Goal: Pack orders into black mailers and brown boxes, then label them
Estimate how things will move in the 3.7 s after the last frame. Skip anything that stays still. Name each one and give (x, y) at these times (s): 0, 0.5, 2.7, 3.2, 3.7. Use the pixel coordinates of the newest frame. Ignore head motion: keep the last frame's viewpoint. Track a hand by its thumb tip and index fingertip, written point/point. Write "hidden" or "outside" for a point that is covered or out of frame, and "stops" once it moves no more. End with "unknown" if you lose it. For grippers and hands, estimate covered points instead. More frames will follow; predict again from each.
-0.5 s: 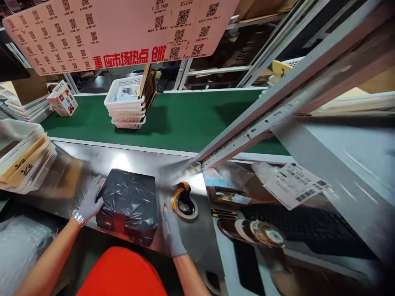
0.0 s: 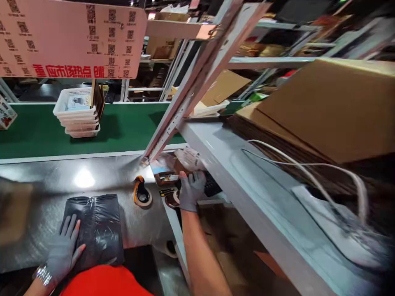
white shipping label: (190, 159) (155, 172) (73, 227) stops
left hand: (82, 240)/(80, 220) (78, 226)/(82, 213) (67, 251)/(76, 242) (81, 229)/(79, 210) (67, 246)/(69, 224)

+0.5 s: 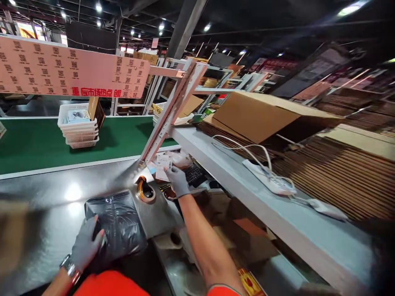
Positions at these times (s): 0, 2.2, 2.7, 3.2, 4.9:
white shipping label: (162, 167) (100, 227) stops
left hand: (100, 229)/(100, 217) (95, 254)/(101, 246) (106, 229)/(99, 213) (91, 252)/(87, 231) (167, 281)/(161, 284)

